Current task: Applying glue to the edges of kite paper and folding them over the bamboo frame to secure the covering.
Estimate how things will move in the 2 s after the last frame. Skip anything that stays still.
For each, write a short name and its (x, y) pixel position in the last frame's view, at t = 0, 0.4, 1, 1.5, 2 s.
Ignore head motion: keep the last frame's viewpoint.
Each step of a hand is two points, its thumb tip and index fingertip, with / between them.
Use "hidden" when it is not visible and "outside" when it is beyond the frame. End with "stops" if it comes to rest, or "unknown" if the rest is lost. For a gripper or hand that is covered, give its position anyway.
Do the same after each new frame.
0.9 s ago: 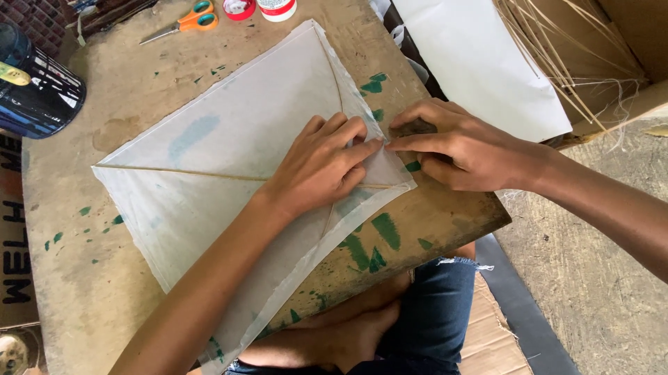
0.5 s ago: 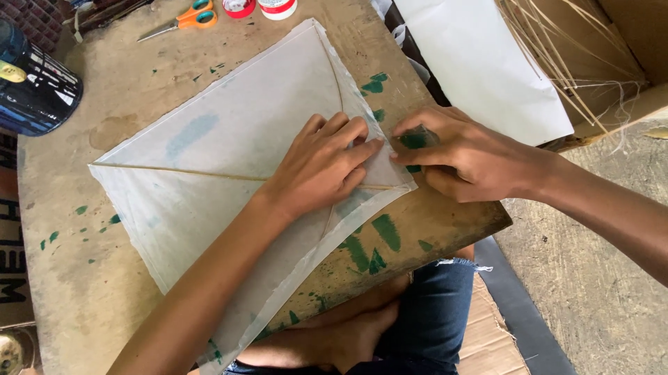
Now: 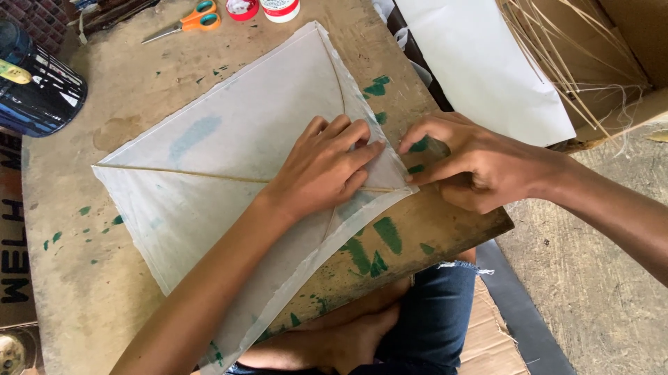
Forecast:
right hand: (446, 187)/(410, 195) (441, 170)/(399, 171) (455, 181)/(418, 197) (454, 179)/(416, 195) (445, 163)/(396, 165)

